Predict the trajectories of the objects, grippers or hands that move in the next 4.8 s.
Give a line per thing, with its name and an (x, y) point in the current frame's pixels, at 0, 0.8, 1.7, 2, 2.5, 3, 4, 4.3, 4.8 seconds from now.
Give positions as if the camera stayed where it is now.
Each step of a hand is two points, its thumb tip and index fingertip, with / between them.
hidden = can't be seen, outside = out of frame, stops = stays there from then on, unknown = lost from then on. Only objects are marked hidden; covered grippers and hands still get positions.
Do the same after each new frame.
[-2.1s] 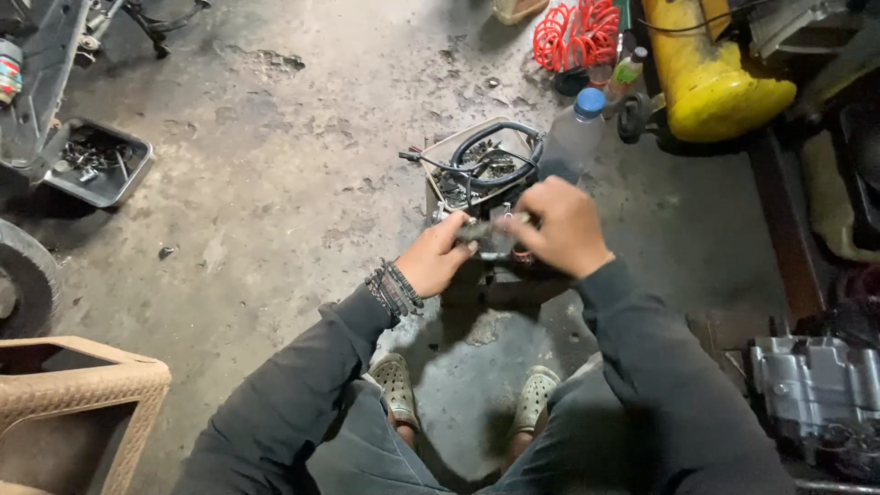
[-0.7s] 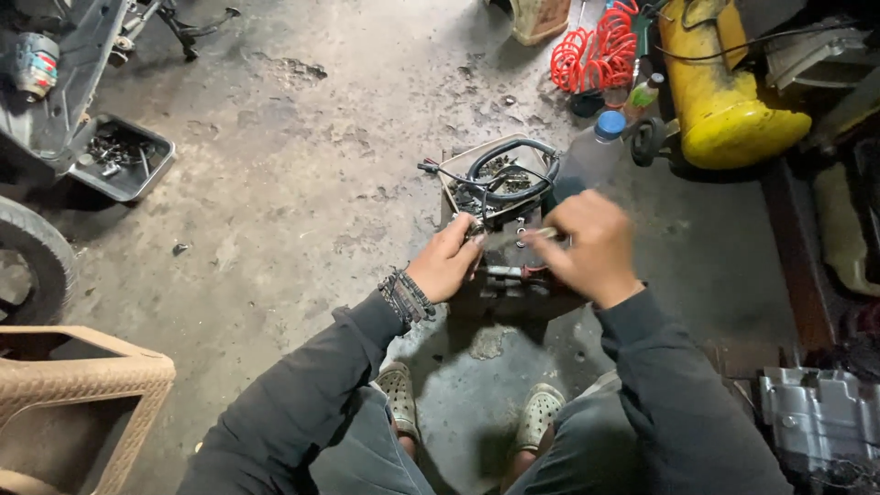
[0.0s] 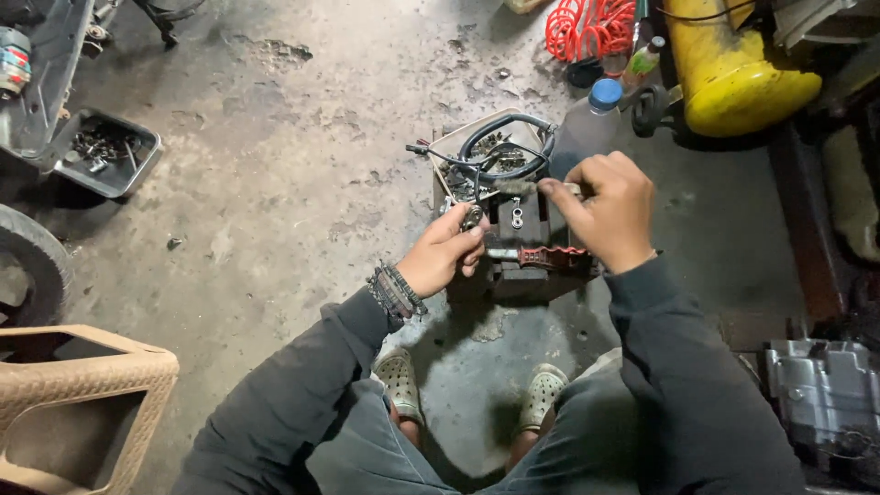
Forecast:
small cleaning brush: (545, 186) (541, 194) (518, 208) (508, 209) (522, 194) (512, 198) (496, 228) (521, 216) (494, 251)
small metal rocker arm: (472, 219) (468, 214) (449, 216) (447, 213) (425, 200) (427, 199) (455, 223) (456, 224) (469, 240)
left hand: (480, 232)/(490, 225) (466, 225)/(489, 218) (436, 190)/(489, 197) (413, 180)/(481, 189) (393, 174)/(458, 166) (398, 173)/(462, 174) (447, 191)/(492, 204) (424, 177)/(492, 206) (455, 188)/(506, 219)
right hand: (546, 186)/(573, 193) (543, 192)/(567, 203) (516, 206)/(545, 211) (508, 211)/(541, 207) (520, 196)/(546, 203) (513, 207)/(523, 215) (502, 232)/(526, 244) (521, 214)/(545, 232) (489, 256)/(510, 249)

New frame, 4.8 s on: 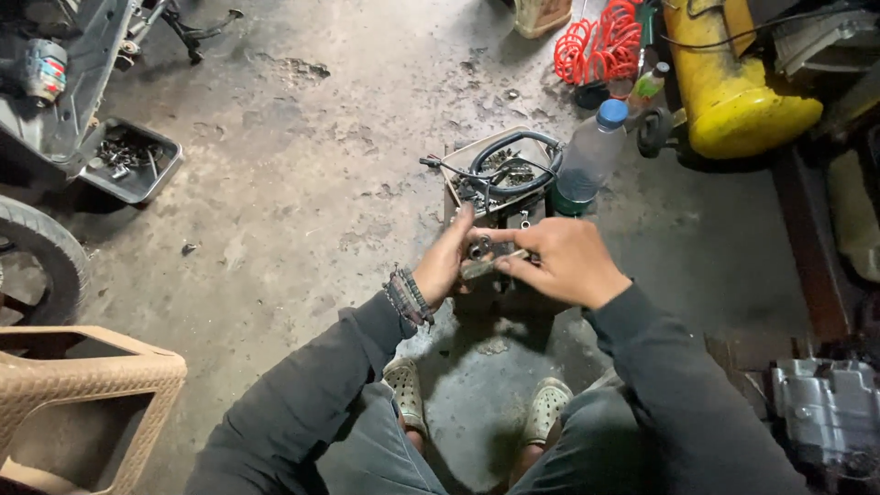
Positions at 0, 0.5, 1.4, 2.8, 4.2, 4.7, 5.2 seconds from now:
small cleaning brush: (505, 260) (527, 228) (513, 253) (493, 241) (521, 241) (508, 252) (529, 227)
small metal rocker arm: (480, 249) (482, 260) (475, 257) (458, 223) (473, 256) (484, 256) (481, 243)
left hand: (468, 199)/(516, 230) (479, 216)/(520, 252) (469, 214)/(507, 250) (446, 195)/(472, 214) (477, 211)/(497, 237) (483, 218)/(486, 249) (482, 219)/(493, 232)
right hand: (500, 265)/(519, 259) (530, 232)/(562, 231) (515, 255)/(547, 255) (493, 242)/(523, 253) (516, 243)/(552, 251) (508, 253)/(542, 257) (525, 232)/(561, 234)

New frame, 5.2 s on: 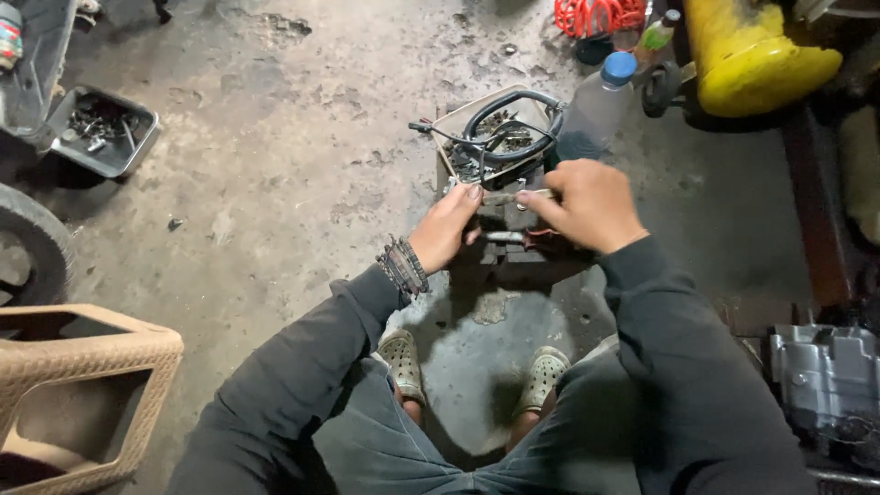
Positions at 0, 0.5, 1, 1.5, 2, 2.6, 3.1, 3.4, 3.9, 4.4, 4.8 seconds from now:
small cleaning brush: (525, 197) (507, 221) (494, 226) (518, 201) (523, 200) (498, 232) (509, 212) (530, 195) (529, 184) (523, 201) (532, 191)
small metal rocker arm: (474, 214) (465, 214) (471, 223) (474, 234) (462, 219) (478, 228) (480, 232) (472, 207) (477, 191) (491, 189) (500, 193)
left hand: (475, 189)/(488, 202) (464, 181)/(484, 189) (473, 176)/(512, 193) (480, 184)/(504, 206) (466, 178)/(490, 192) (488, 191)/(505, 206) (493, 190)/(506, 215) (484, 202)/(496, 192) (476, 203)/(483, 157) (470, 212)/(488, 144) (464, 205)/(501, 148)
right hand: (522, 201)/(560, 203) (504, 223)/(541, 218) (493, 230)/(526, 220) (514, 206)/(554, 199) (528, 203)/(568, 199) (491, 238)/(530, 226) (504, 219)/(542, 217) (531, 192)/(561, 205) (533, 180)/(556, 196) (525, 202)/(554, 205) (532, 194)/(563, 199)

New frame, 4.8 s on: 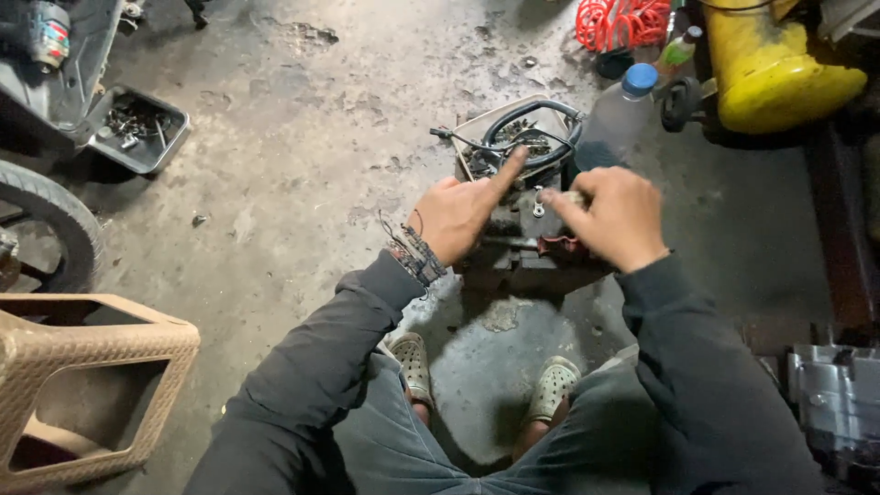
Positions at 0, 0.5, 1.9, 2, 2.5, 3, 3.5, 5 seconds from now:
small cleaning brush: (549, 197) (543, 181) (553, 201) (546, 199) (567, 181) (540, 207) (564, 181) (554, 180)
small metal rocker arm: (517, 197) (527, 201) (500, 209) (505, 213) (514, 205) (503, 201) (503, 199) (491, 182)
left hand: (481, 208)/(521, 152) (503, 225)/(529, 176) (497, 205)/(497, 227) (501, 209)/(502, 231) (500, 213)/(500, 234) (493, 207)/(489, 227) (494, 208)/(493, 229) (476, 191)/(483, 210)
right hand: (549, 200)/(579, 206) (524, 214)/(530, 211) (553, 193)/(573, 209) (549, 199)/(569, 209) (571, 180)/(590, 200) (541, 208)/(560, 221) (570, 181)/(595, 200) (556, 177)/(580, 198)

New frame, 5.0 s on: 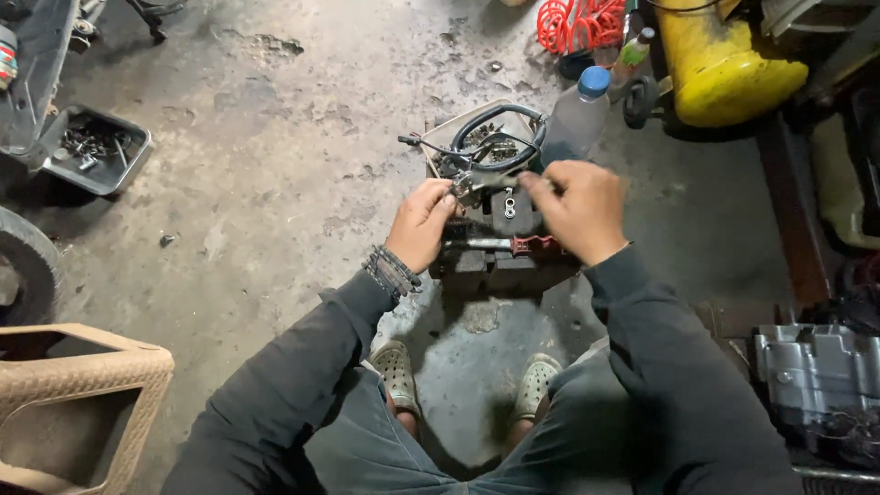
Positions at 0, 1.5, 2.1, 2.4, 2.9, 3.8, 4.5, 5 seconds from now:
small cleaning brush: (523, 180) (520, 186) (543, 177) (525, 191) (518, 193) (507, 203) (504, 182) (519, 186)
small metal rocker arm: (462, 186) (489, 184) (485, 168) (491, 207) (478, 211) (465, 208) (461, 178) (470, 178)
left hand: (448, 195)/(456, 213) (486, 190)/(483, 191) (497, 180)/(506, 172) (491, 218)/(508, 205) (474, 211)/(495, 193) (455, 206)/(470, 185) (462, 179)/(469, 164) (462, 185)/(464, 160)
right hand: (524, 178)/(549, 197) (503, 196)/(510, 191) (542, 177)/(540, 168) (527, 182)/(552, 198) (518, 190)/(551, 200) (506, 198)/(538, 211) (510, 183)/(504, 171) (531, 192)/(521, 186)

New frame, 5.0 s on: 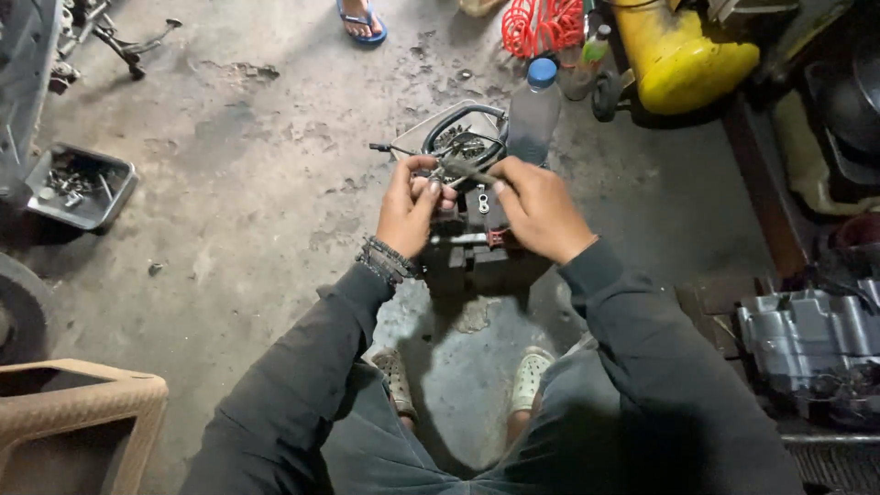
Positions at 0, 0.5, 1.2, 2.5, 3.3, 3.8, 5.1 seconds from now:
small cleaning brush: (485, 179) (486, 204) (484, 200) (473, 196) (469, 206) (471, 199) (461, 205)
small metal rocker arm: (440, 176) (456, 198) (444, 211) (441, 205) (445, 209) (443, 199) (437, 206)
left hand: (433, 184)/(432, 160) (455, 203)/(460, 180) (445, 215)/(454, 197) (441, 211)/(450, 194) (444, 211)/(457, 199) (438, 205)/(444, 183) (436, 202)/(445, 188)
right hand: (497, 183)/(488, 179) (478, 200)/(504, 221) (485, 198)/(515, 223) (471, 194)/(497, 217) (472, 202)/(491, 222) (474, 197)/(489, 216) (453, 202)/(479, 225)

